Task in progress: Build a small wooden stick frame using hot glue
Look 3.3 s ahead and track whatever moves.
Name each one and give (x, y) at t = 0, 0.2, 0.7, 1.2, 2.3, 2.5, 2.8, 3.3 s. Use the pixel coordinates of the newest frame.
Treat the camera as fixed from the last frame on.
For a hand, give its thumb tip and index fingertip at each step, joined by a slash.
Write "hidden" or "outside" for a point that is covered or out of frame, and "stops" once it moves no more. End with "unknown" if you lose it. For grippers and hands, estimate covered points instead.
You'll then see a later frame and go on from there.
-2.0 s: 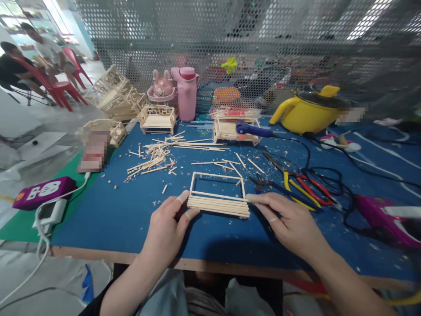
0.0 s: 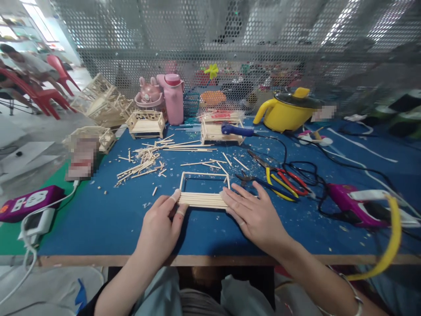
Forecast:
long thin wooden stick: (203, 194) (204, 194) (225, 196) (229, 196) (213, 195) (208, 193) (206, 201) (205, 223)
left hand: (183, 203)/(182, 191) (189, 209)/(180, 184) (232, 231)/(221, 193) (224, 220)/(223, 193) (218, 222)/(224, 193) (220, 221)/(225, 192) (231, 205)/(229, 192) (222, 219)/(217, 231)
right hand: (229, 206)/(218, 196) (230, 207)/(218, 196) (238, 210)/(234, 186) (229, 212)/(232, 208) (234, 197)/(230, 201) (240, 192)/(235, 195) (249, 203)/(240, 201) (262, 217)/(255, 201)

